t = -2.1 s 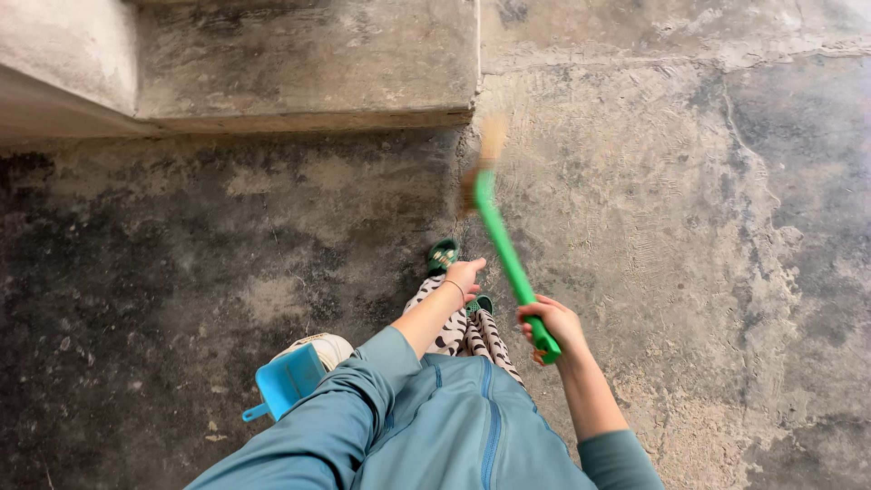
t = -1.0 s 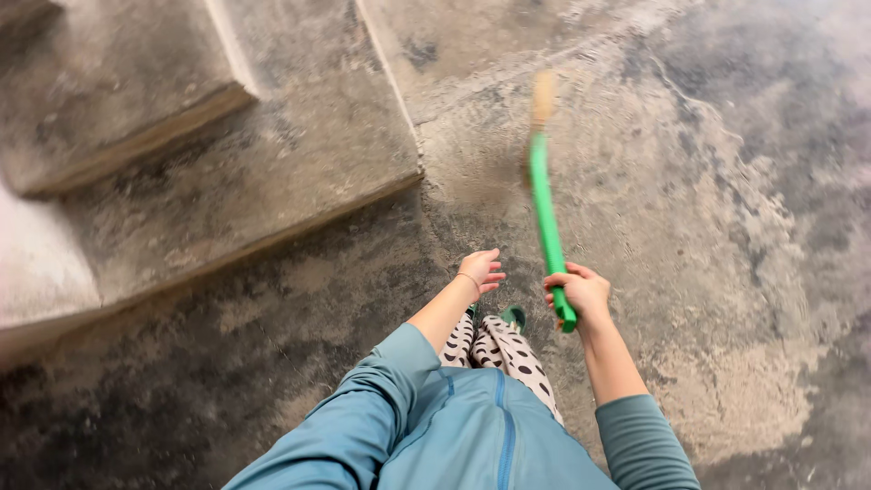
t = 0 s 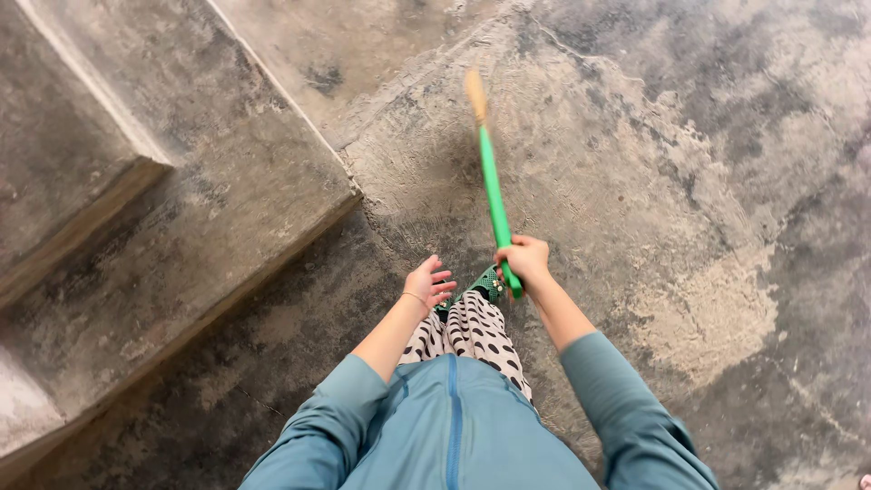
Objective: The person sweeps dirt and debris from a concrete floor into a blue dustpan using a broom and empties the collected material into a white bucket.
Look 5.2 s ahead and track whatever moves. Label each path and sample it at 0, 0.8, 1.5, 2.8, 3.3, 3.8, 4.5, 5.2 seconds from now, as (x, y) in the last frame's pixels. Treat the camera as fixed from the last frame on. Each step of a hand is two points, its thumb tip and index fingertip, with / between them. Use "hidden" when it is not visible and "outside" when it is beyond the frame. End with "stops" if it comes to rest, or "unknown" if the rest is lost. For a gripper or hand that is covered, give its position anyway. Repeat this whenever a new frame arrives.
green-handled straw broom: (491, 184) (571, 237) (582, 343) outside (694, 438) (781, 319) outside (851, 460)
left hand: (434, 257)/(441, 264) (495, 267)/(491, 266) (609, 378)/(595, 374) (677, 424)/(660, 414) (673, 354)/(650, 350) (725, 347)/(705, 347) (720, 403)/(702, 398) (768, 447)/(746, 441)
right hand: (498, 256)/(498, 248) (583, 285)/(582, 287) (643, 438)/(637, 413) outside (680, 395)/(675, 395) (754, 375)/(753, 365) outside (796, 480)/(786, 465)

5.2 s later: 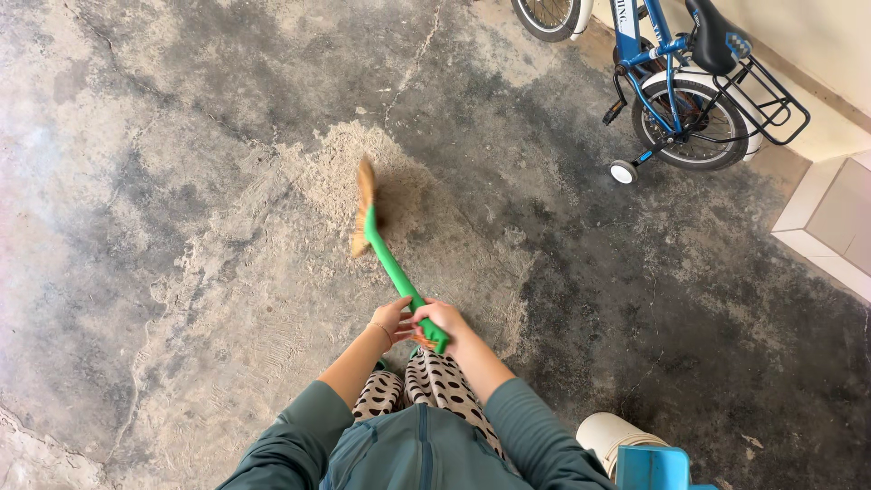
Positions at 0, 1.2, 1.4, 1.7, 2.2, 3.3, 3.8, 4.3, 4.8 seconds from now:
green-handled straw broom: (385, 257) (491, 196) (437, 143) (452, 129) (636, 203) (592, 66) (497, 73) (501, 35) outside
left hand: (409, 298)/(415, 304) (451, 224)/(450, 232) (438, 194)/(440, 206) (478, 176)/(475, 187) (506, 145)/(502, 155) (504, 117)/(500, 128) (493, 120)/(489, 130) (520, 62)/(518, 78) outside
right hand: (416, 318)/(412, 306) (466, 235)/(467, 234) (443, 190)/(442, 185) (489, 184)/(481, 177) (622, 226)/(623, 231) (615, 110)/(610, 111) (510, 101)/(511, 102) (554, 37)/(542, 43) outside

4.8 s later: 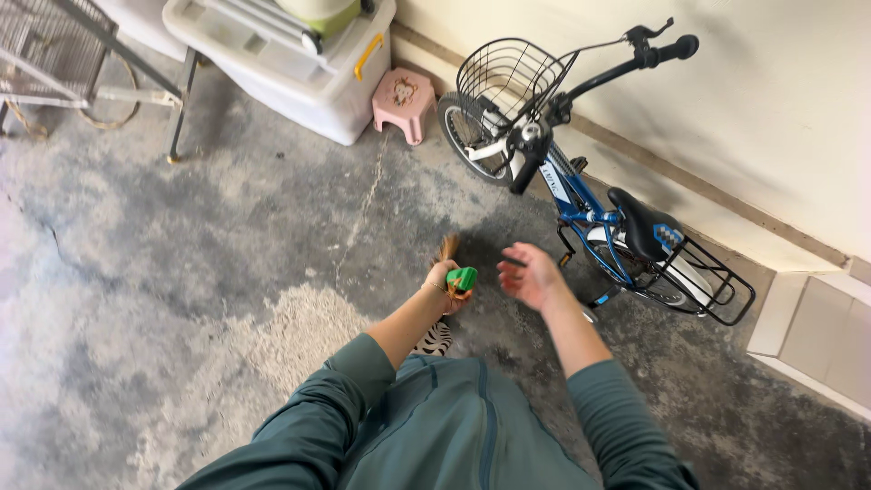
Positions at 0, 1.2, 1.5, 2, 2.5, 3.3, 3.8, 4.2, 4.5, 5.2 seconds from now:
green-handled straw broom: (455, 274) (466, 187) (493, 197) (525, 237) (583, 280) (562, 297) (602, 313) (632, 321) (656, 298) (752, 233)
blue child's bicycle with basket: (578, 211) (607, 219) (649, 252) (711, 307) (754, 336) (729, 341) (721, 382) (709, 401) stops
left hand: (458, 267)/(462, 272) (483, 192)/(477, 197) (517, 200)/(516, 208) (551, 241)/(546, 247) (597, 282)/(595, 289) (571, 307)/(566, 307) (616, 324)/(610, 326) (645, 330)/(635, 332) (670, 312)/(658, 316) (779, 230)/(750, 245)
right hand: (519, 245)/(506, 251) (560, 169)/(563, 176) (616, 211)/(620, 217) (734, 342)/(736, 353) (642, 314)/(673, 301) (650, 341)/(642, 354) (657, 431)/(655, 451) (655, 457)/(647, 470) (642, 359)/(622, 358) (742, 249)/(725, 242)

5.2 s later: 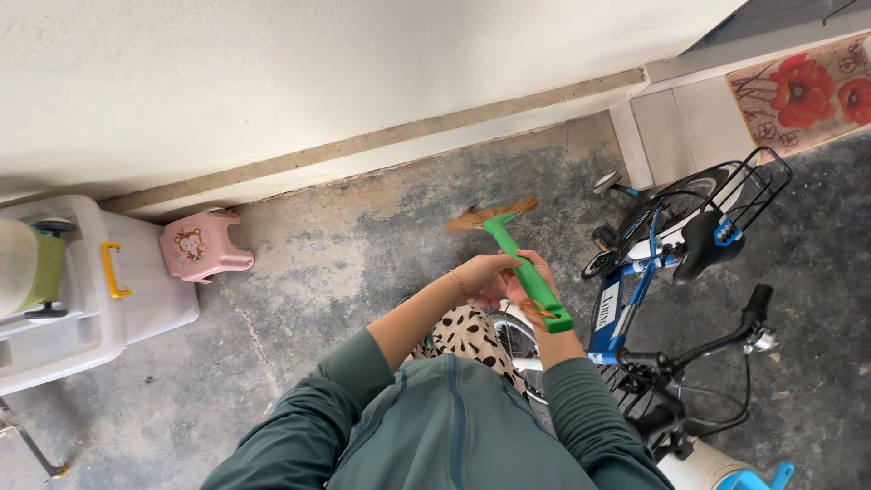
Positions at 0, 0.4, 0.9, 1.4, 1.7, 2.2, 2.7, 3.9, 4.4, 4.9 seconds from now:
green-handled straw broom: (509, 249) (590, 159) (572, 154) (412, 241) (388, 245) (345, 313) (359, 318) (307, 389) (272, 282) (274, 328)
left hand: (515, 261)/(510, 277) (515, 199)/(512, 210) (456, 228)/(460, 233) (449, 246)/(451, 250) (426, 266)/(430, 266) (385, 344)/(394, 336) (372, 352)/(381, 344) (347, 384)/(355, 374) (296, 390)/(307, 377) (294, 311)/(307, 315)
right hand: (518, 253)/(504, 254) (588, 170)/(581, 178) (548, 190)/(553, 193) (468, 279)/(457, 273) (480, 257)/(462, 237) (403, 328)/(394, 318) (444, 316)/(431, 305) (385, 369)/(374, 345) (326, 294)/(323, 284) (320, 307)/(314, 295)

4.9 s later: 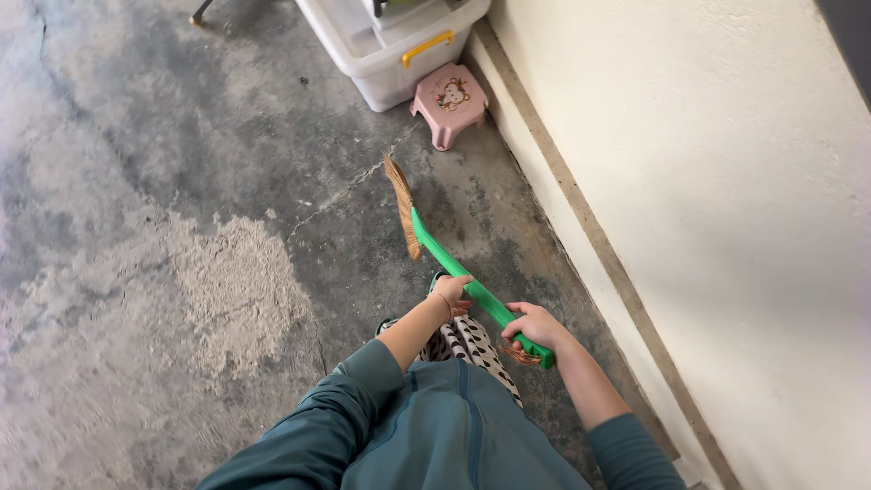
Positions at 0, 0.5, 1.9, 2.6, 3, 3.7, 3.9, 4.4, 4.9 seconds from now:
green-handled straw broom: (450, 265) (513, 287) (597, 360) (630, 406) (575, 264) (510, 105) (501, 134) (520, 138) (524, 187)
left hand: (468, 276)/(459, 279) (532, 314)/(506, 297) (573, 343)/(564, 338) (539, 330)/(533, 330) (496, 245)/(492, 247) (424, 169)/(422, 175) (419, 174)/(415, 181) (443, 168)/(440, 175) (475, 189)/(472, 193)
right hand: (507, 332)/(503, 307) (545, 323)/(517, 332) (580, 397)/(594, 365) (612, 418)/(617, 409) (564, 293)/(565, 275) (514, 80)/(504, 82) (498, 121)/(494, 124) (525, 118)/(514, 120) (528, 201)/(521, 190)

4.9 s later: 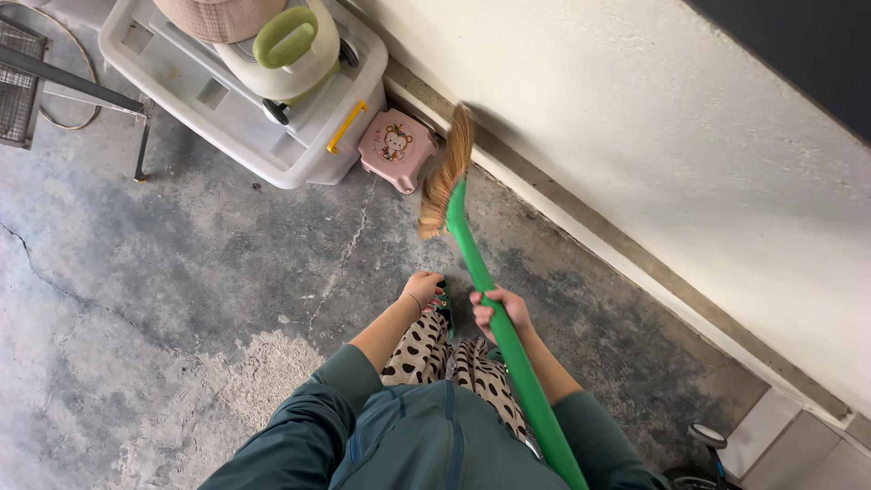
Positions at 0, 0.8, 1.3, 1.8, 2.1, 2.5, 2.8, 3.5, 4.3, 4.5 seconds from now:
green-handled straw broom: (480, 279) (542, 340) (505, 321) (592, 384) (627, 419) (588, 347) (547, 346) (550, 319) (530, 296) (483, 338)
left hand: (440, 278)/(440, 278) (471, 305)/(469, 305) (465, 299)/(461, 299) (479, 308)/(475, 308) (503, 312)/(499, 311) (490, 316)/(486, 315) (477, 310)/(474, 308) (495, 320)/(494, 321) (467, 377)/(467, 371) (448, 397)/(451, 392)
right hand: (490, 294)/(479, 281) (548, 342)/(539, 344) (506, 325)/(499, 317) (605, 389)/(591, 385) (635, 429)/(627, 432) (582, 358)/(583, 353) (552, 371)/(545, 356) (533, 378)/(542, 372) (553, 356)/(551, 337) (509, 389)/(511, 382)

